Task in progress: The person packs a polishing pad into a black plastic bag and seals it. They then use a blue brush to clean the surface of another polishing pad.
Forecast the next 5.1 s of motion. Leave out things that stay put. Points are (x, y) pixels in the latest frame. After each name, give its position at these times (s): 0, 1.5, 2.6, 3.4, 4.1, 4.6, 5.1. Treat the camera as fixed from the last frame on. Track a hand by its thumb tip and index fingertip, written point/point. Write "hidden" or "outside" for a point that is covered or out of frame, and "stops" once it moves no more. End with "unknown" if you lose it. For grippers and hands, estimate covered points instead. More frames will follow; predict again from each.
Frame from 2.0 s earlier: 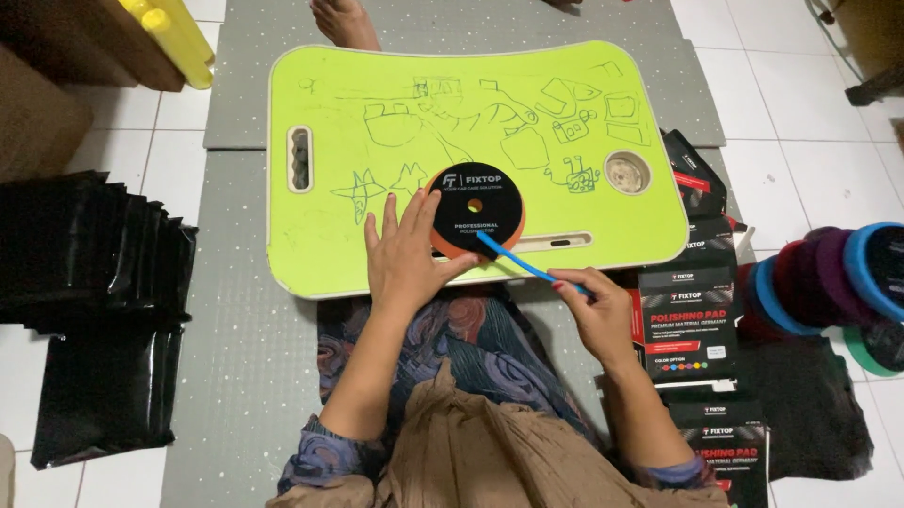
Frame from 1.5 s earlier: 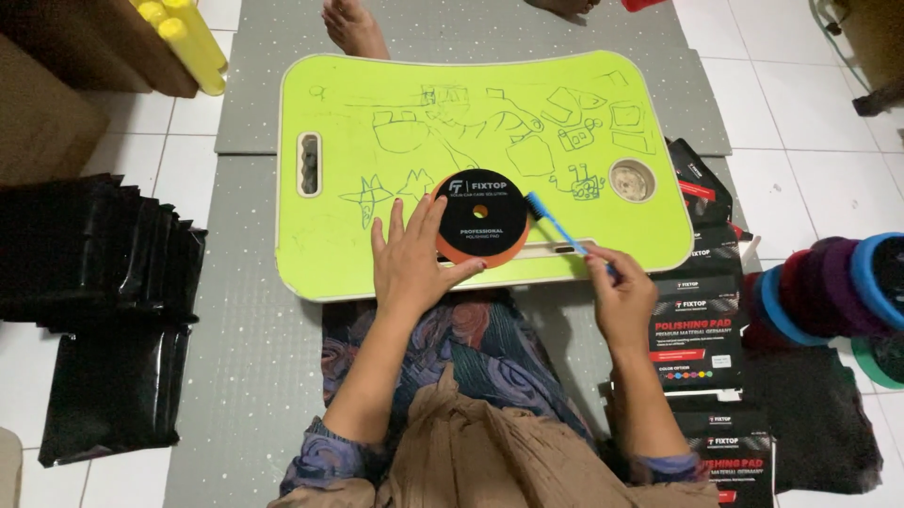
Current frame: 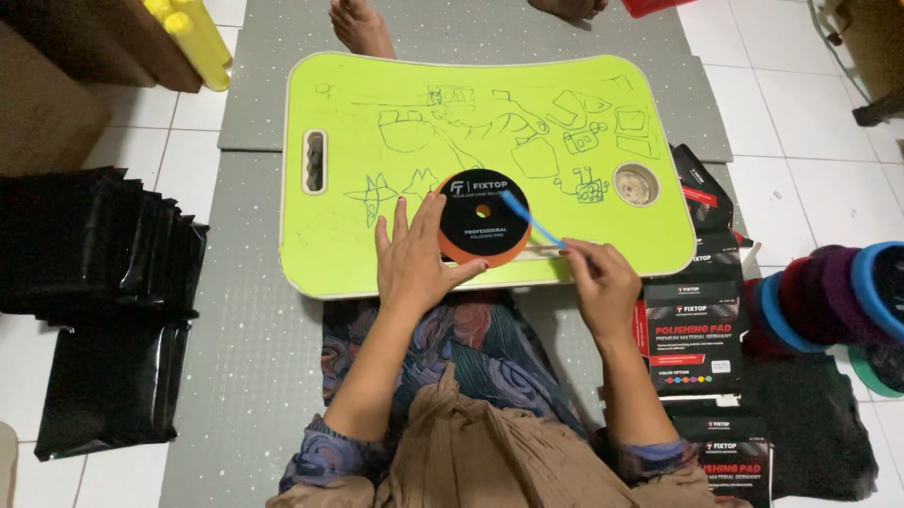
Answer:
blue brush with black bristles: (542, 231) (504, 235) (485, 220) (481, 197) (522, 202) (500, 242) (541, 227)
left hand: (489, 268)/(441, 197) (489, 268)/(424, 189) stops
right hand: (567, 254)/(566, 243) (528, 247)/(525, 236) (511, 231)/(508, 220) (502, 210)/(499, 201) (541, 216)/(539, 208) (526, 256)/(523, 247) (567, 248)/(562, 240)

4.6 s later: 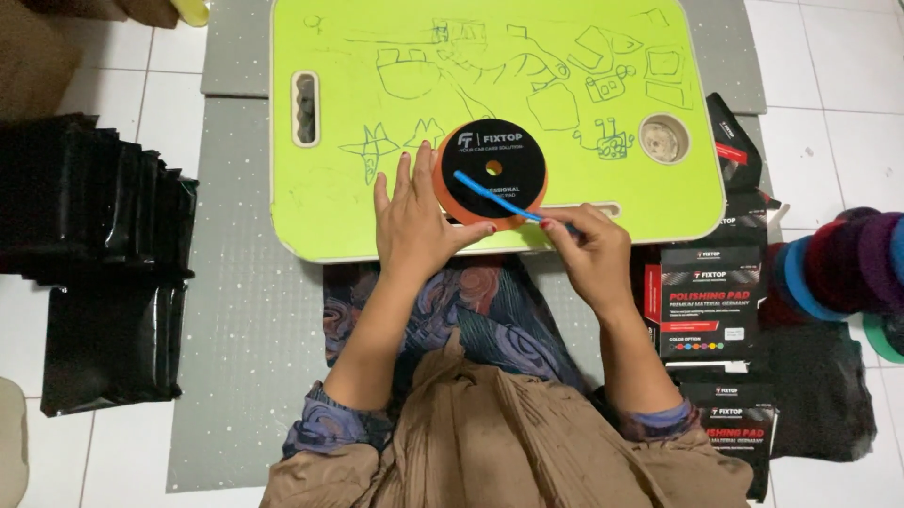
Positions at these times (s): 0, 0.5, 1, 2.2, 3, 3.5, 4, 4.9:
blue brush with black bristles: (511, 207) (557, 191) (583, 196) (594, 219) (561, 225) (536, 236) (574, 198) (576, 160)
left hand: (495, 233)/(422, 143) (499, 234)/(426, 146) (497, 235)/(439, 149) (494, 232)/(450, 154) (496, 232)/(449, 154) (492, 235)/(450, 155) (497, 232)/(449, 155) (498, 235)/(426, 146)
right hand: (539, 222)/(536, 213) (584, 215)/(579, 205) (606, 219)/(601, 208) (621, 242)/(618, 232) (589, 247)/(588, 236) (566, 254)/(566, 242) (599, 222)/(597, 209) (597, 187)/(596, 176)

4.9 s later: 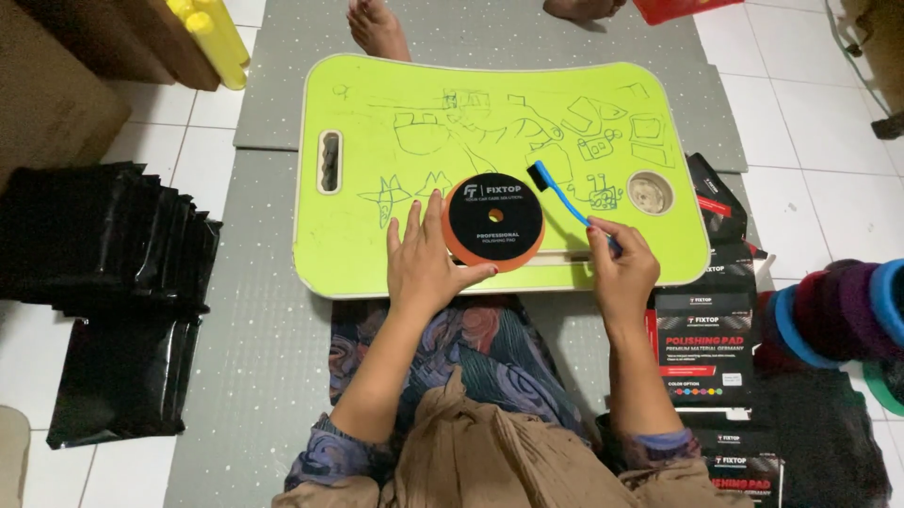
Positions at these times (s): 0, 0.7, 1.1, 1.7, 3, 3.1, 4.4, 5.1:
orange and black polishing pad: (494, 219) (494, 219) (493, 220) (491, 217) (496, 216) (494, 215) (473, 187) (463, 199)
blue brush with black bristles: (571, 207) (529, 197) (525, 188) (515, 207) (547, 203) (507, 223) (522, 221) (535, 194)
left hand: (500, 274)/(435, 192) (498, 272)/(426, 185) (499, 273)/(426, 185) (497, 270)/(426, 183) (503, 252)/(444, 205) (503, 252)/(441, 204) (473, 219)/(451, 183) (455, 233)/(434, 204)
right hand: (591, 231)/(589, 222) (548, 216)/(548, 206) (543, 201)/(541, 193) (534, 222)/(534, 212) (568, 223)/(566, 214) (528, 235)/(525, 223) (547, 243)/(543, 229) (555, 218)/(547, 203)

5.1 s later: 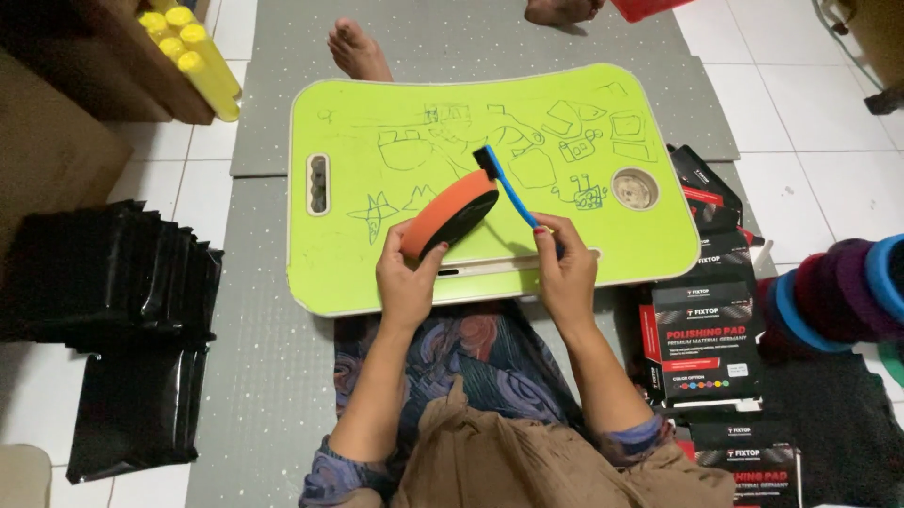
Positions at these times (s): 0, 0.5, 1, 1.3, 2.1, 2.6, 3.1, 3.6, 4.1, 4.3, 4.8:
orange and black polishing pad: (451, 214) (445, 207) (442, 210) (457, 220) (472, 206) (457, 215) (428, 211) (475, 238) (461, 221) (448, 219) (429, 209)
blue brush with black bristles: (518, 206) (531, 212) (548, 209) (511, 195) (509, 224) (524, 207) (518, 213) (519, 194) (502, 234) (536, 208) (529, 201)
left hand: (445, 248)/(423, 222) (435, 231)/(415, 211) (424, 233)/(402, 212) (452, 252)/(418, 219) (468, 243)/(453, 215) (456, 252)/(433, 227) (431, 246)/(409, 233) (462, 266)/(401, 204) (461, 257)/(442, 227) (449, 254)/(423, 226) (422, 234)/(407, 217)
right hand: (540, 227)/(531, 213) (551, 237)/(544, 225) (566, 233)/(557, 220) (487, 251)/(499, 234) (539, 245)/(533, 226) (541, 231)/(534, 215) (541, 233)/(527, 222) (517, 255)/(523, 221) (531, 259)/(522, 240) (558, 233)/(546, 216) (550, 230)/(539, 209)

